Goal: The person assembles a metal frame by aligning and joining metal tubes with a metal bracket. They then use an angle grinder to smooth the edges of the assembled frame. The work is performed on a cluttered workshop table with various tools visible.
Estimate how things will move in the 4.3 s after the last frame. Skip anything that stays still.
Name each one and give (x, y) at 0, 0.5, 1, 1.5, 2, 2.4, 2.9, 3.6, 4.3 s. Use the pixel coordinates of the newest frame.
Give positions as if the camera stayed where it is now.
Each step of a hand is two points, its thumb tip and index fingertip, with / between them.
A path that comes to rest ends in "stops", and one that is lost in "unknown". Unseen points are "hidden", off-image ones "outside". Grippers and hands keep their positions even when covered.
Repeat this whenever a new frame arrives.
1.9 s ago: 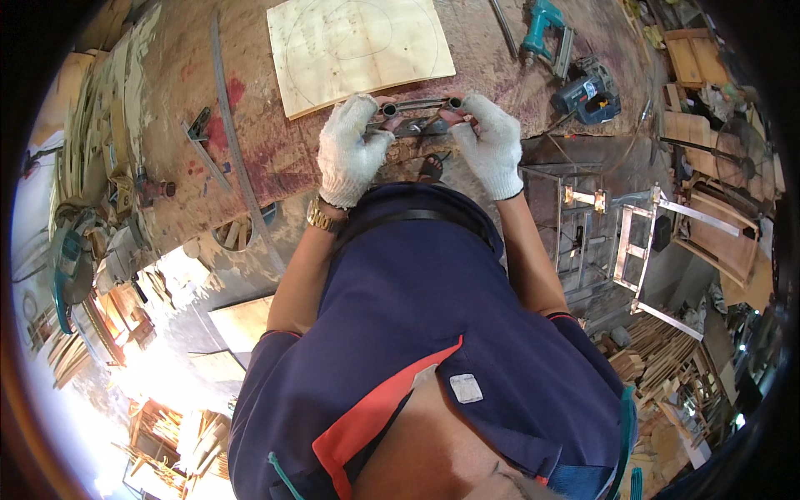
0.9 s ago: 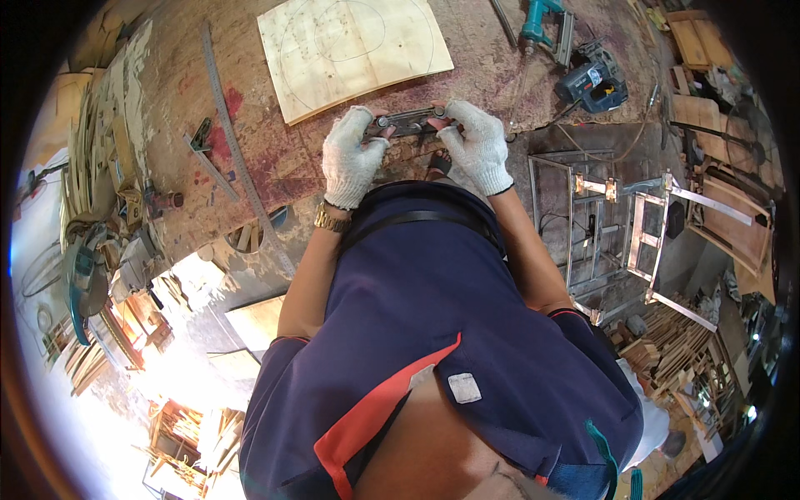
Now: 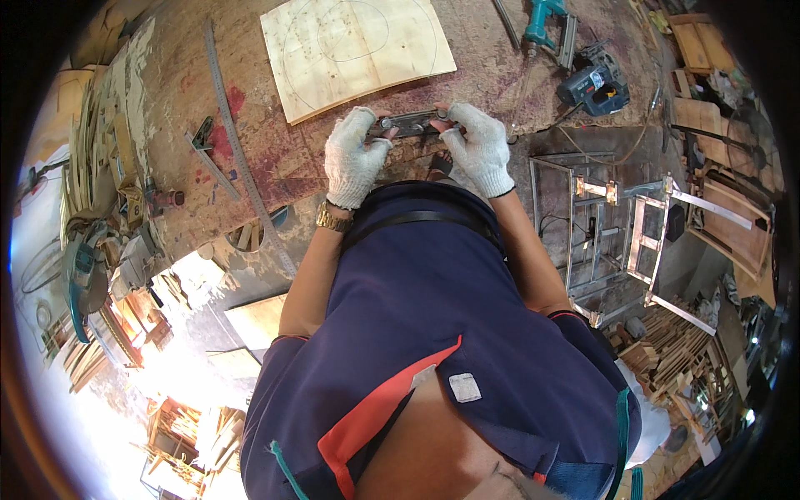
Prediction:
metal bracket with two parallel tubes: (414, 117) (413, 116) (413, 117) (415, 115) (419, 103) (429, 91) (422, 96) (504, 80) (492, 73)
dark metal plate with two rods: (411, 129) (411, 129) (411, 129) (411, 129) (411, 129) (411, 129) (411, 129) (411, 129) (445, 127)
left hand: (392, 131)/(384, 115) (392, 130)/(383, 114) (392, 131)/(386, 114) (393, 132)/(385, 112) (386, 123)/(383, 98) (391, 112)/(384, 82) (386, 115)/(382, 91) (344, 119)/(373, 130) (400, 175)/(403, 168)
right hand: (440, 126)/(437, 108) (441, 127)/(440, 107) (440, 127)/(439, 108) (442, 124)/(444, 106) (454, 113)/(451, 90) (470, 101)/(467, 79) (456, 103)/(462, 91) (520, 84)/(516, 89) (429, 152)/(423, 160)

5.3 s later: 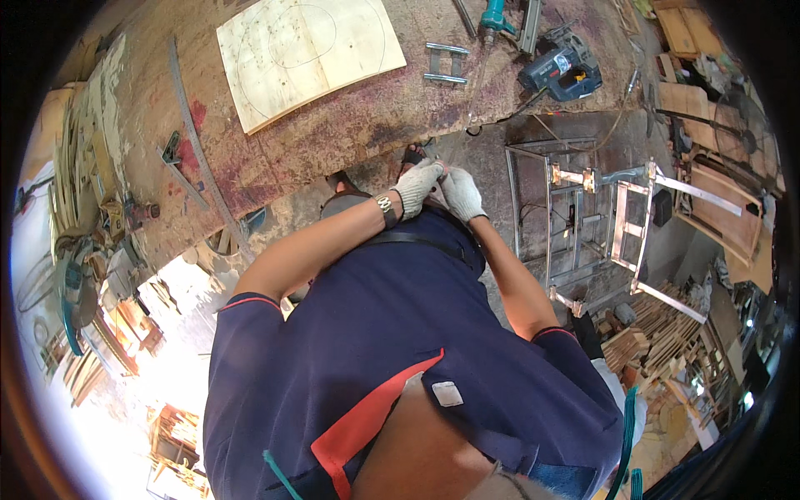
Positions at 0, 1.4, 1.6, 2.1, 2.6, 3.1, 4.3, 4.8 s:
dark metal plate with two rods: hidden hidden hidden hidden hidden (426, 155) (335, 102) (334, 106)
left hand: (445, 170)/(448, 171) (434, 120)/(437, 131) (433, 118)/(434, 128) (436, 134)/(435, 142) (438, 138)/(438, 149) (431, 136)/(430, 148) (331, 135)/(312, 109) (296, 139)/(268, 119)
right hand: (438, 170)/(437, 174) (415, 137)/(419, 152) (414, 136)/(420, 151) (415, 143)/(423, 155) (416, 142)/(425, 157) (439, 173)/(443, 189) (457, 84)/(460, 75) (445, 84)/(448, 76)

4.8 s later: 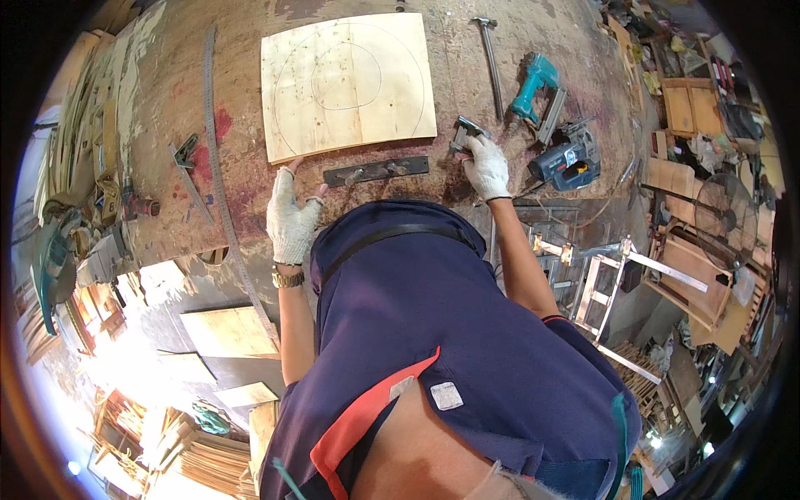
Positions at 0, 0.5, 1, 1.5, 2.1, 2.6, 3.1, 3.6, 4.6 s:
metal bracket with two parallel tubes: (468, 137) (392, 150) (388, 138) (385, 167) (384, 167) (382, 164) (389, 167) stops
left hand: (324, 187)/(299, 158) (351, 115)/(376, 135) (364, 160)/(363, 149) (341, 197)/(354, 163) (343, 193)/(356, 160) (340, 195)/(350, 168) (348, 191)/(353, 166) stops
right hand: (462, 155)/(467, 148) (425, 180)/(421, 170) (414, 156)/(408, 140) (409, 177)/(404, 158) (410, 179)/(404, 157) (410, 181)/(406, 160) (410, 177)/(406, 157) (412, 175)/(408, 155) (404, 172)/(404, 148)

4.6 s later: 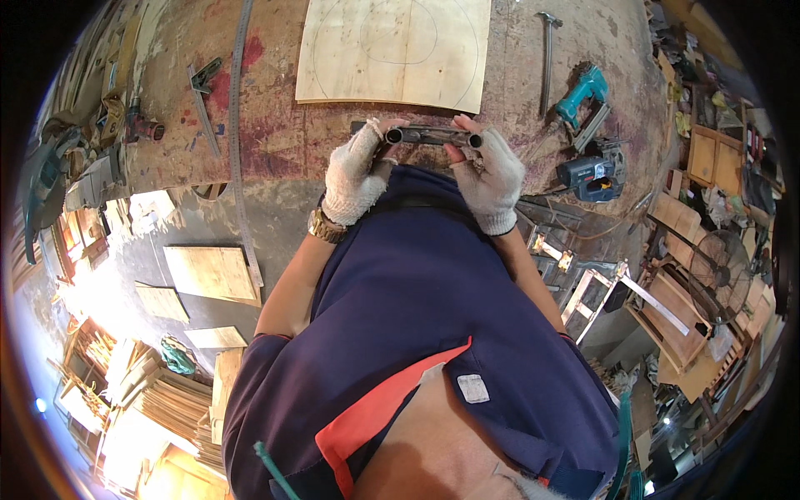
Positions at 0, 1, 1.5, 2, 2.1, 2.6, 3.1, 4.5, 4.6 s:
metal bracket with two parallel tubes: (434, 134) (434, 131) (417, 133) (415, 132) (417, 133) (440, 137) (444, 136) (431, 139) (432, 137)
left hand: (378, 153)/(398, 124) (385, 149)/(401, 122) (389, 149)/(393, 128) (395, 139)/(392, 128) (398, 143)/(397, 128) (399, 151)/(411, 124) (403, 151)/(414, 121) (398, 148)/(401, 130) (400, 147)/(402, 131)
right hand: (448, 143)/(457, 119) (448, 148)/(464, 128) (436, 148)/(441, 132) (430, 141)/(439, 131) (437, 146)/(447, 134) (453, 153)/(465, 134) (455, 150)/(466, 131) (444, 151)/(454, 134) (445, 151)/(455, 134)

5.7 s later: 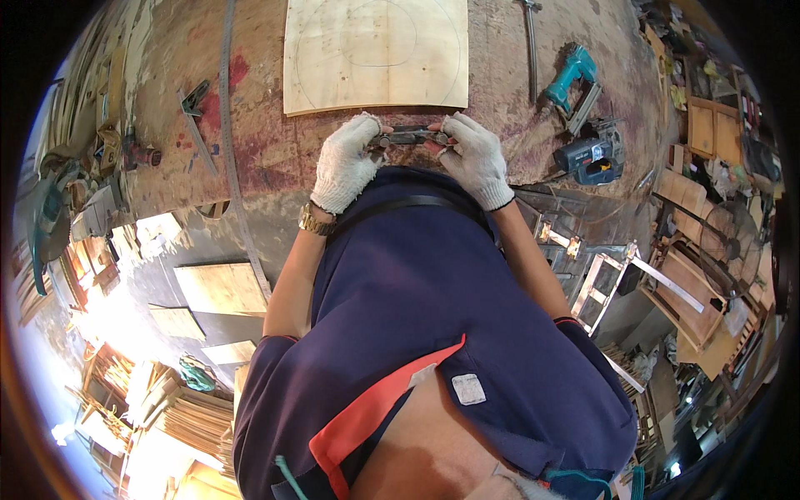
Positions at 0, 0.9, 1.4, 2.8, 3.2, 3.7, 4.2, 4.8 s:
metal bracket with two parallel tubes: (411, 135) (412, 135) (411, 134) (407, 131) (407, 131) (412, 133) (421, 134) (429, 134)
right hand: (428, 145)/(437, 133) (427, 145)/(436, 131) (424, 142)/(431, 129) (425, 141)/(429, 130) (424, 141)/(429, 131) (429, 141)/(436, 131) (441, 146)/(450, 131) (446, 146)/(456, 128)

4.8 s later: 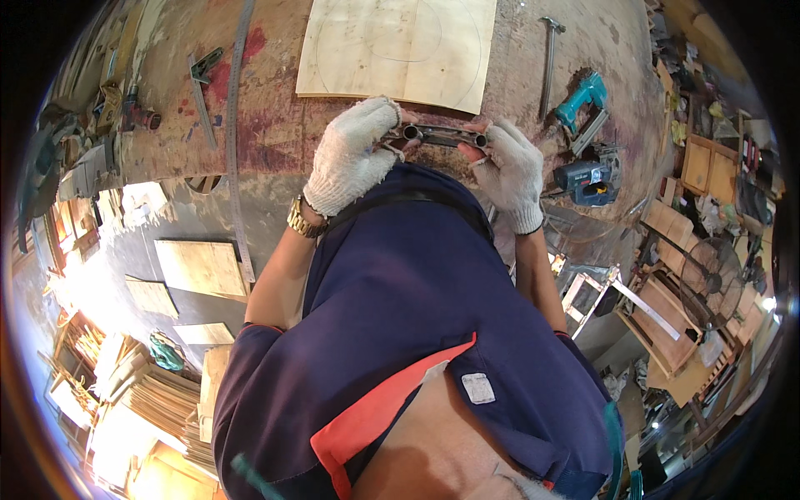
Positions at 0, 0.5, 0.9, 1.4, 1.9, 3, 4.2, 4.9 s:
metal bracket with two parallel tubes: (445, 134) (452, 134) (455, 136) (457, 137) (457, 138) (450, 148) (473, 140) (472, 135)

